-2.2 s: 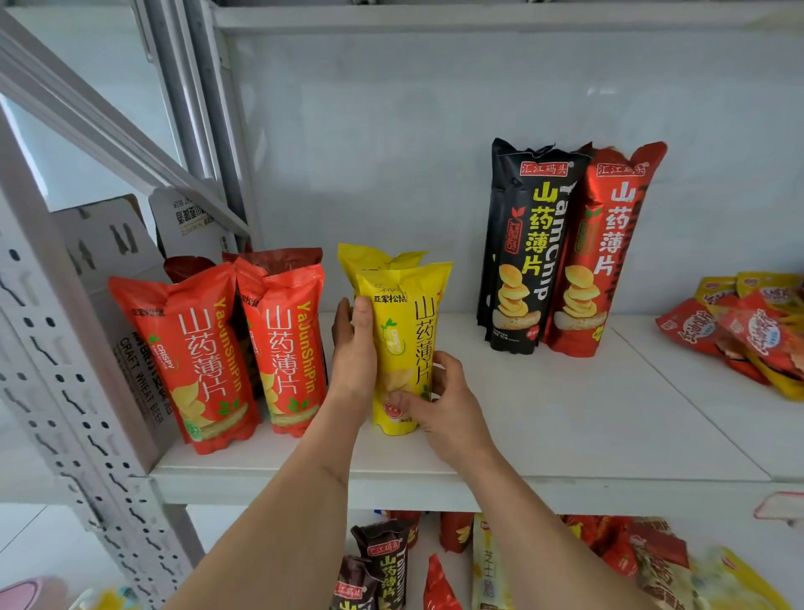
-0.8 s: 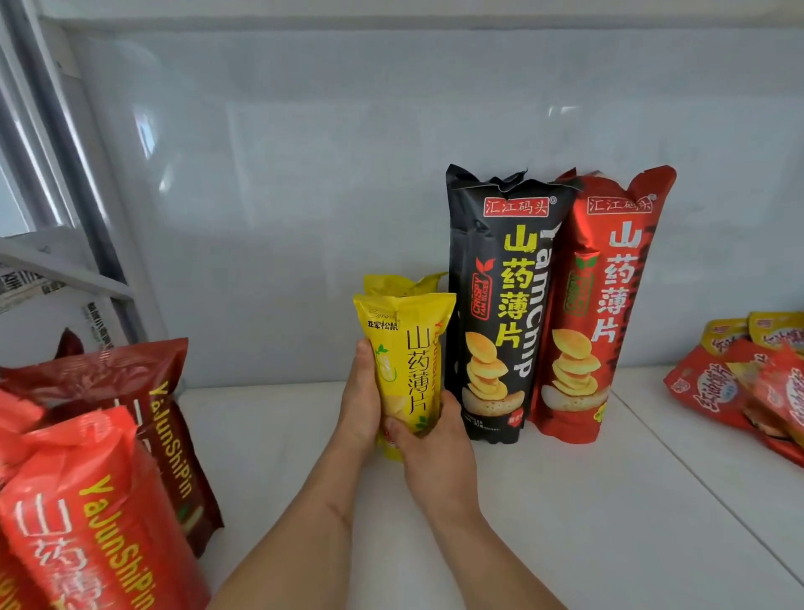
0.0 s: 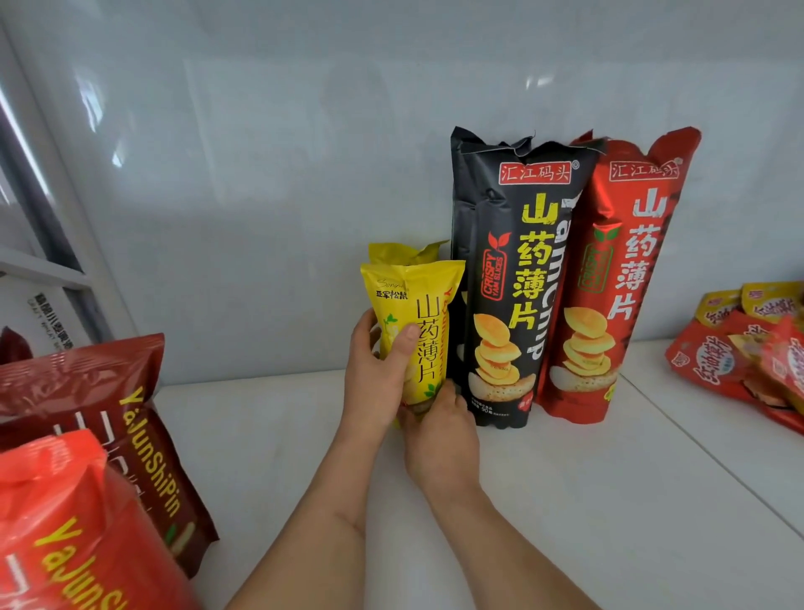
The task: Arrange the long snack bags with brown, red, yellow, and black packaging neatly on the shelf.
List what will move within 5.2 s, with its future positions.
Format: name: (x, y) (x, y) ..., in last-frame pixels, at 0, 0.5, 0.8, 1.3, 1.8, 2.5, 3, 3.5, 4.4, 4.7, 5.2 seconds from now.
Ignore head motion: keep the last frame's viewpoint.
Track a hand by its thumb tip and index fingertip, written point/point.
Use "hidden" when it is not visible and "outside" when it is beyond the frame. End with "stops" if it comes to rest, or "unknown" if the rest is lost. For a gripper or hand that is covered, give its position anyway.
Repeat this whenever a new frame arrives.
small red yam chip bag: outside outside outside outside outside outside outside outside outside outside (155, 495)
small red yam chip bag: (75, 541) (75, 541) (75, 541) (75, 541) (75, 541) (75, 541) (75, 541) (75, 541) (75, 541) (131, 529) (342, 505)
left hand: (417, 323)/(388, 304) (365, 242)/(388, 256) (371, 228)/(389, 247) (387, 255)/(384, 254) (339, 227)/(381, 249) (379, 288)/(398, 293) (405, 328)/(364, 315) (375, 510)/(361, 505) outside outside outside/(74, 534)
right hand: (400, 399)/(439, 382) (402, 397)/(448, 369) (400, 395)/(447, 365) (407, 391)/(453, 361) (408, 392)/(455, 363) (401, 393)/(451, 369) (404, 411)/(442, 386) (428, 528)/(431, 521) outside/(175, 551) outside/(169, 562) outside/(361, 532)

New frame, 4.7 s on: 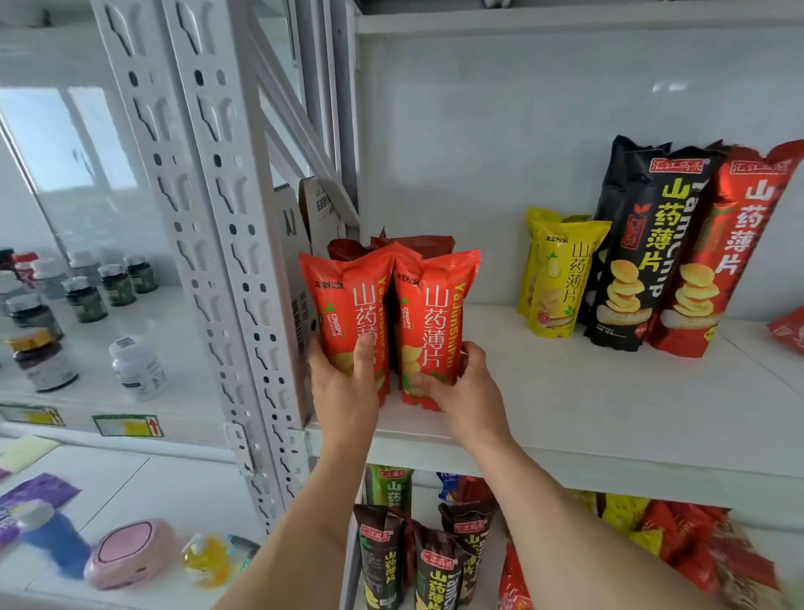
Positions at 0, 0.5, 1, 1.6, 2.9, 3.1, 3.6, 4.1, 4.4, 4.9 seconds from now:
small red yam chip bag: (352, 321) (433, 319) (488, 300) (500, 293) (490, 254) (488, 251) (489, 247) (493, 244) (495, 241) (496, 255)
small red yam chip bag: (432, 325) (533, 335) (541, 340) (540, 330) (511, 282) (510, 279) (510, 273) (513, 271) stops
left hand: (367, 331)/(316, 328) (449, 329)/(414, 317) (509, 304)/(503, 303) (557, 330)/(482, 303) (498, 263)/(494, 277) (499, 261)/(483, 267) (514, 274)/(486, 261) (520, 273)/(496, 264) (521, 272)/(493, 262) (504, 325)/(481, 313)
right hand: (409, 372)/(451, 341) (517, 383)/(542, 350) (538, 386)/(549, 347) (524, 390)/(537, 352) (496, 321)/(518, 300) (496, 318)/(521, 298) (494, 313)/(519, 297) (498, 311)/(523, 302) (498, 313)/(519, 307) (526, 340)/(526, 331)

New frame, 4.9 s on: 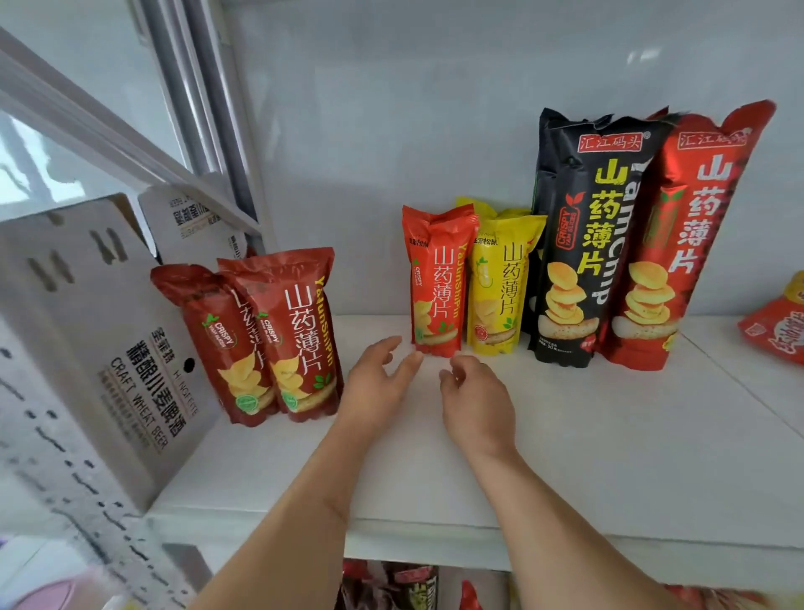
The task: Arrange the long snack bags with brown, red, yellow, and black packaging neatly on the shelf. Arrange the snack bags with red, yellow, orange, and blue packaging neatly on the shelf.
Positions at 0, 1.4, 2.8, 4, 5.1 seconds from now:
brown yam chip bag: (224, 345) (247, 355) (322, 333) (374, 280) (371, 293)
brown yam chip bag: (294, 333) (316, 320) (310, 259) (357, 215) (363, 224)
left hand: (419, 351)/(399, 334) (260, 379)/(248, 359) (295, 323)/(325, 300) (362, 272)/(365, 269) (454, 406)/(442, 402)
right hand: (448, 367)/(452, 353) (317, 369)/(337, 340) (303, 384)/(354, 357) (350, 329)/(390, 311) (532, 449)/(535, 442)

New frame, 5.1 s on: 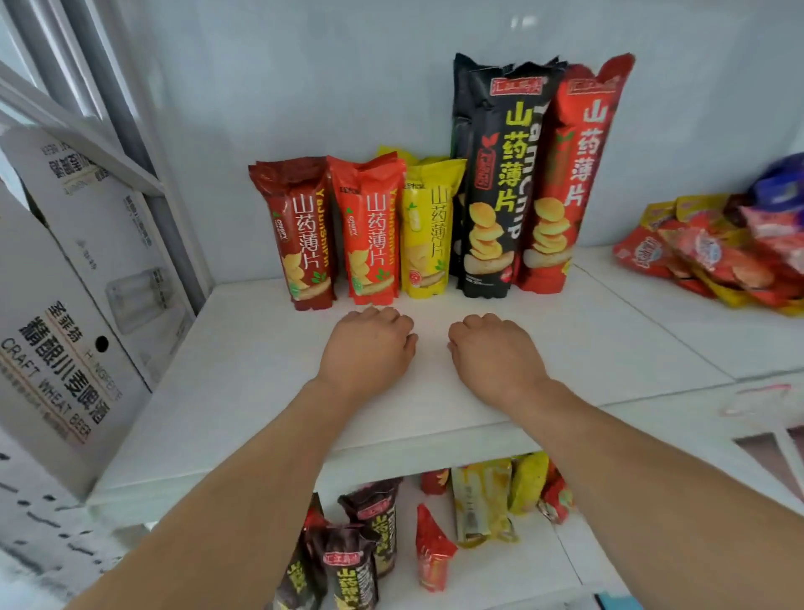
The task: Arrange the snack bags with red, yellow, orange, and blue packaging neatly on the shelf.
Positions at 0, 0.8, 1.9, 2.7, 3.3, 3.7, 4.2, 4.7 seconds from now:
bunch of flat red snack packets: (697, 249) (697, 249) (692, 253) (727, 207) (598, 217) (586, 221) (611, 216) (588, 222)
flat red snack packet: (779, 245) (779, 245) (778, 276) (763, 254) (648, 259) (640, 262) (651, 226) (625, 225)
flat red snack packet: hidden hidden hidden (713, 238) (719, 270) (749, 233) (676, 274) (645, 281)
flat yellow snack packet: hidden hidden hidden (772, 280) (772, 280) (772, 280) (772, 280) (770, 240)
left hand: (401, 342)/(389, 341) (674, 311)/(661, 306) outside/(741, 256) (759, 216)/(737, 224) (646, 235)/(635, 234) (634, 234)/(625, 233) (653, 220)/(651, 229) (631, 236)/(627, 232)
right hand: (471, 368)/(474, 360) (743, 310)/(747, 311) (803, 248)/(794, 259) (787, 211)/(778, 221) (724, 246)/(723, 250) (753, 211)/(749, 215) (692, 249)/(690, 244) (739, 233)/(724, 243)

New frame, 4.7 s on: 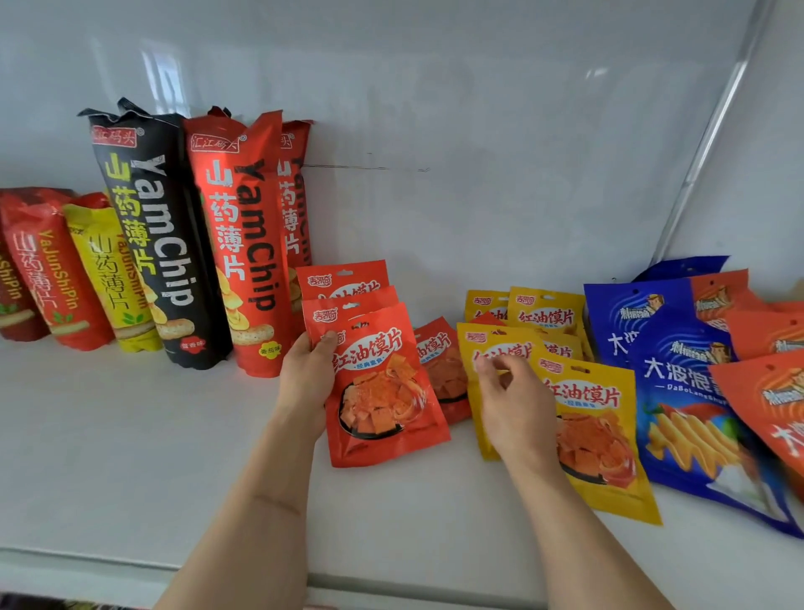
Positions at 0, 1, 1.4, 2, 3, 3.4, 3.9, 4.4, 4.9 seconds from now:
bunch of flat red snack packets: (348, 299) (354, 296) (359, 294) (353, 289) (355, 278) (350, 292) (345, 299) stops
flat red snack packet: (357, 312) (361, 307) (366, 304) (358, 301) (357, 289) (348, 298) hidden hidden hidden
flat red snack packet: (381, 387) (382, 381) (377, 379) (361, 368) (358, 319) (351, 320) hidden hidden hidden
flat red snack packet: (442, 369) (450, 362) (453, 369) (416, 381) (372, 384) (352, 388) (348, 389) (338, 391) (338, 391)
flat yellow snack packet: (593, 438) (618, 455) stops
flat yellow snack packet: (498, 371) (556, 372) stops
left hand: (334, 327)/(341, 321) (344, 324)/(349, 324) (344, 320)/(351, 321) (342, 313)/(348, 317) (351, 318)/(351, 313) (344, 323)/(337, 324) (331, 336)/(306, 329) (354, 330)/(344, 323) (482, 361)/(472, 354)
right hand: (483, 352)/(490, 360) (460, 365)/(483, 365) (465, 355)/(499, 347) (435, 374)/(441, 367) (386, 385)/(403, 339) (362, 381)/(392, 345) (356, 382)/(390, 356) (386, 371)/(409, 356) (547, 379)/(560, 371)

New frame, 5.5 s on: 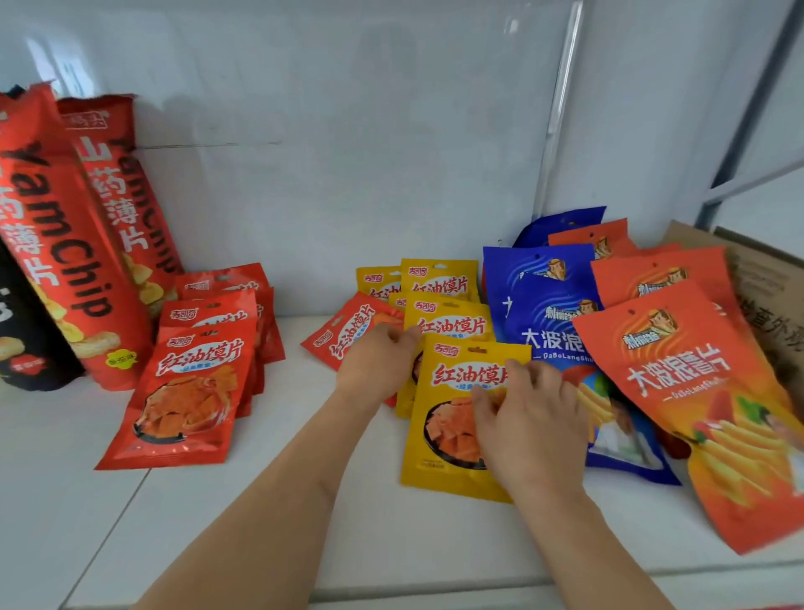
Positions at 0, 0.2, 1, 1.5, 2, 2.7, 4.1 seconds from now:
flat yellow snack packet: (465, 420) (455, 417) (351, 357) stops
flat yellow snack packet: (446, 333) (446, 328) (323, 289) (323, 295) (325, 294) (329, 293) (316, 284)
flat yellow snack packet: hidden hidden (433, 338) (435, 349) (440, 365) (444, 351) (299, 271)
flat yellow snack packet: (440, 282) (440, 282) (440, 282) (440, 282) (440, 282) (440, 282) (439, 307)
left hand: (416, 321)/(405, 337) (416, 322)/(420, 342) (316, 324)/(331, 320) (316, 329)/(331, 332) (315, 330)/(330, 333) (320, 326)/(333, 333) (304, 309)/(316, 304)
right hand: (476, 387)/(510, 366) (464, 375)/(490, 361) (446, 306)/(447, 310) (432, 309)/(432, 327) (441, 323)/(473, 318) (461, 302)/(466, 301) (430, 295)/(448, 293)

